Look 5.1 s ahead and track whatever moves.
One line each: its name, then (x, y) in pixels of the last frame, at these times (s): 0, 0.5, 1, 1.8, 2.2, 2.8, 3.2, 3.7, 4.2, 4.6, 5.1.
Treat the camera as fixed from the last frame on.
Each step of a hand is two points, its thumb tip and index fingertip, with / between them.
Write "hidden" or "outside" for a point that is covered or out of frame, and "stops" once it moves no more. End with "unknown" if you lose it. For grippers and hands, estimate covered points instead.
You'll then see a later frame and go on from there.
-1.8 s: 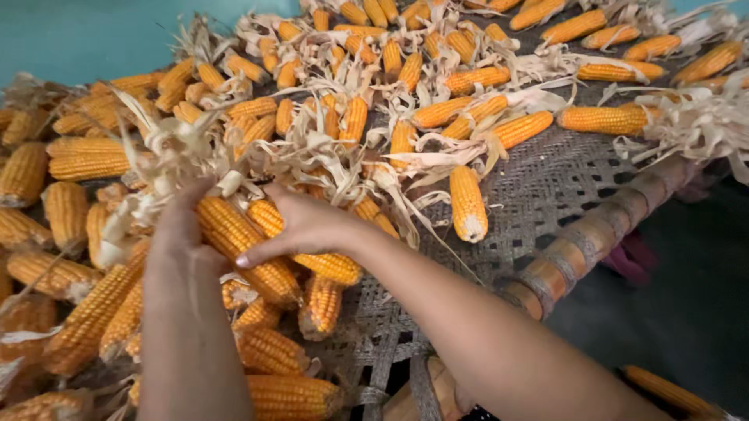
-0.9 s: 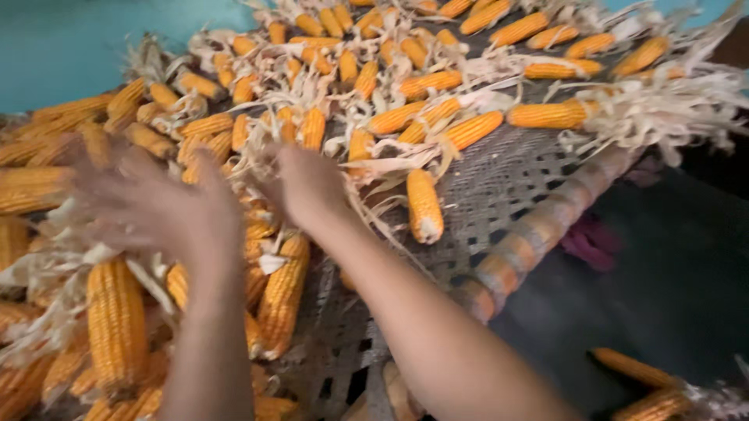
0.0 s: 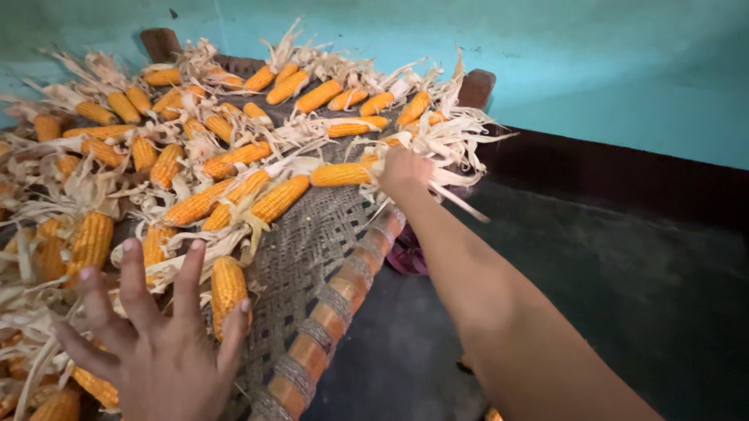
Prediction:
corn cob with long pale husks: (351, 174) (168, 291) (155, 313) (174, 297) (158, 297) outside outside outside outside outside outside
corn cob with long pale husks: (380, 150) (380, 150) (382, 153) (384, 156) (355, 120) outside outside outside outside outside outside
left hand: (235, 307)/(189, 257) (158, 302)/(197, 294) (187, 326)/(172, 306) (211, 355)/(209, 322) (206, 321)/(174, 293) outside outside outside outside outside outside
right hand: (380, 175)/(396, 157) (186, 335)/(202, 299) (322, 157)/(339, 106) (405, 156)/(404, 134) (356, 136)/(377, 137) outside/(20, 275) outside outside outside outside outside

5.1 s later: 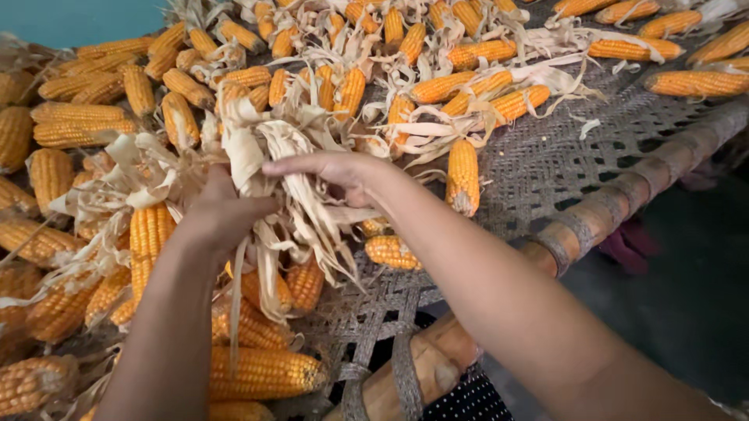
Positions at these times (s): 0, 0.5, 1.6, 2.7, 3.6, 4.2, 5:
corn cob with long pale husks: (246, 152) (229, 129) (220, 212) (255, 218) (275, 216) (308, 205) (287, 208)
corn cob with long pale husks: (287, 146) (293, 111) hidden hidden hidden hidden hidden
left hand: (277, 200)/(238, 167) (166, 121)/(203, 126) (134, 127)/(151, 102) (172, 117)/(162, 114) (208, 143)/(153, 106) outside (158, 186)/(102, 139)
right hand: (266, 172)/(276, 179) (294, 141)/(312, 109) (289, 88)/(270, 96) (210, 117)/(211, 111) (253, 97)/(243, 111) (250, 92)/(264, 106) (215, 110)/(222, 88)

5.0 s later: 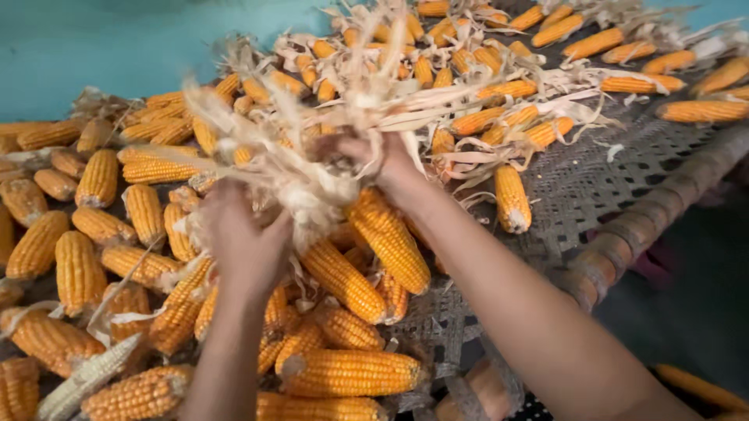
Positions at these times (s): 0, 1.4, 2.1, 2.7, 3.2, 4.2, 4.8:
bunch of corn cobs with tied husks: (298, 251) (298, 251) (298, 251) (298, 251) (298, 251) (298, 251) (270, 254)
corn cob with long pale husks: (380, 228) (387, 241) (388, 240) (380, 246) (374, 242) (389, 237) (402, 235)
left hand: (286, 208)/(243, 171) (304, 192)/(287, 183) (318, 184)/(312, 184) (306, 191)/(298, 175) (277, 199)/(283, 192) (126, 203)/(144, 205) (296, 247)/(226, 221)
right hand: (333, 148)/(332, 131) (347, 163)/(339, 162) (373, 146)/(358, 149) (368, 148)/(355, 147) (327, 172)/(354, 140) (382, 148)/(383, 139) (397, 140)/(396, 129)

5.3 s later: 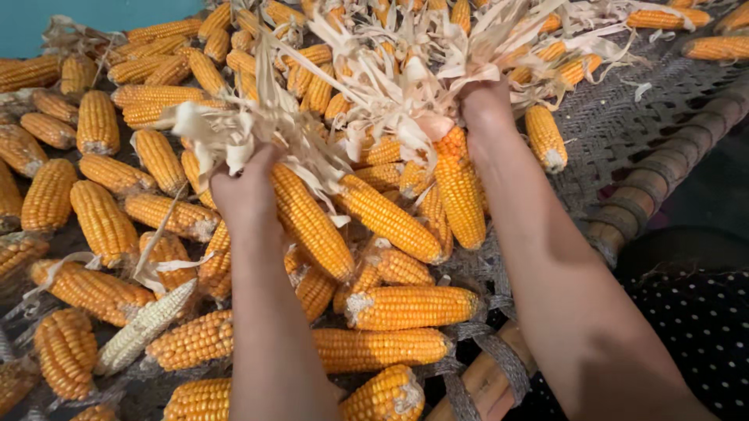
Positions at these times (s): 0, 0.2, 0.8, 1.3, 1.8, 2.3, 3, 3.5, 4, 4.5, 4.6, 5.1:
bunch of corn cobs with tied husks: (287, 187) (274, 186) (271, 187) (288, 196) (288, 194) (324, 193) (315, 195) (283, 225) (280, 222) (284, 235) (280, 236) (294, 227)
corn cob with long pale husks: (454, 170) (456, 171) (452, 166) (445, 173) (427, 160) (428, 158) (431, 171) (420, 151) (409, 154) (403, 162) stops
left hand: (274, 141)/(251, 138) (234, 125)/(249, 124) (250, 117)/(242, 117) (262, 152)/(245, 141) (237, 161)/(231, 156) (308, 168)/(291, 164) (253, 159)/(235, 141) (255, 182)/(243, 185) (191, 176)/(206, 176) (205, 194)/(163, 197) (211, 203)/(174, 206) (262, 175)/(248, 175)
right hand: (456, 73)/(453, 56) (469, 75)/(468, 62) (473, 78)/(465, 67) (450, 67)/(445, 65) (420, 65)/(413, 59) (419, 63)/(414, 59) (397, 57)/(384, 63) (443, 41)/(439, 36) (429, 56)/(425, 57) (420, 60)/(414, 57) (417, 60)/(412, 57) (413, 61)/(408, 51)

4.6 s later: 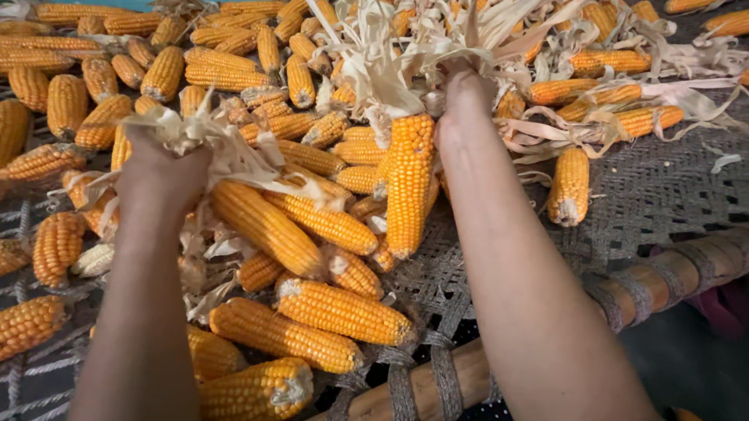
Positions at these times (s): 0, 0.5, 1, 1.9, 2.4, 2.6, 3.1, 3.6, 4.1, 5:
bunch of corn cobs with tied husks: (240, 199) (245, 194) (260, 173) (283, 176) (275, 180) (267, 180) (282, 193) (281, 197) (286, 212) (281, 198)
corn cob with long pale husks: (410, 167) (407, 169) (397, 173) (401, 194) (411, 196) (395, 194) (385, 211) (392, 207) stops
left hand: (197, 152)/(171, 145) (245, 139)/(239, 137) (246, 115)/(234, 92) (266, 103)/(263, 90) (249, 83)/(249, 81) (232, 100)/(236, 89) (286, 157)/(280, 162) (252, 147)/(167, 121) (250, 68)/(132, 17) (262, 151)/(249, 148)
right hand: (459, 70)/(456, 65) (454, 69)/(453, 59) (398, 64)/(386, 58) (325, 116)/(324, 92) (333, 65)/(324, 63) (322, 78)/(337, 91) (336, 140)/(340, 127) (320, 131)/(347, 18) (246, 85)/outside (265, 175)/(281, 132)

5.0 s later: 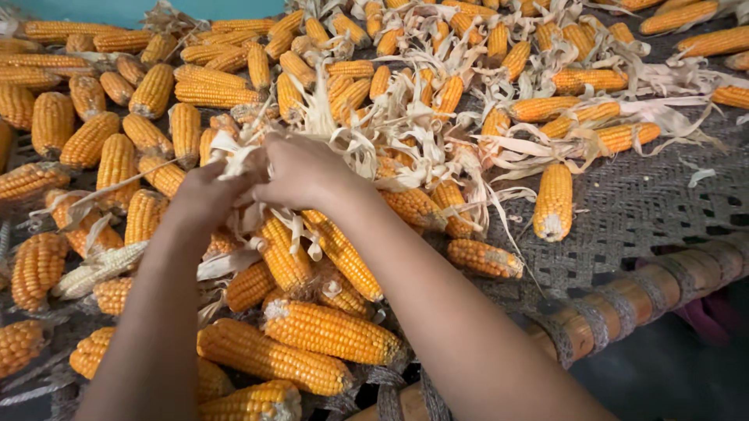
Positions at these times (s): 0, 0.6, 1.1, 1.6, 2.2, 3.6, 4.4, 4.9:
bunch of corn cobs with tied husks: (269, 222) (276, 186) (253, 184) (236, 185) (250, 180) (128, 180) (241, 181) (256, 189)
left hand: (251, 175)/(238, 172) (223, 180)/(216, 174) (242, 144)/(231, 121) (204, 127)/(209, 119) (197, 126)/(182, 113) (64, 173)/(101, 150) (199, 144)/(218, 157) (237, 147)/(252, 152)
right hand: (254, 199)/(269, 157) (267, 113)/(262, 112) (283, 79)/(269, 76) (295, 110)/(278, 82) (254, 125)/(245, 110) (274, 186)/(286, 164) (293, 105)/(299, 81) (315, 79)/(328, 67)

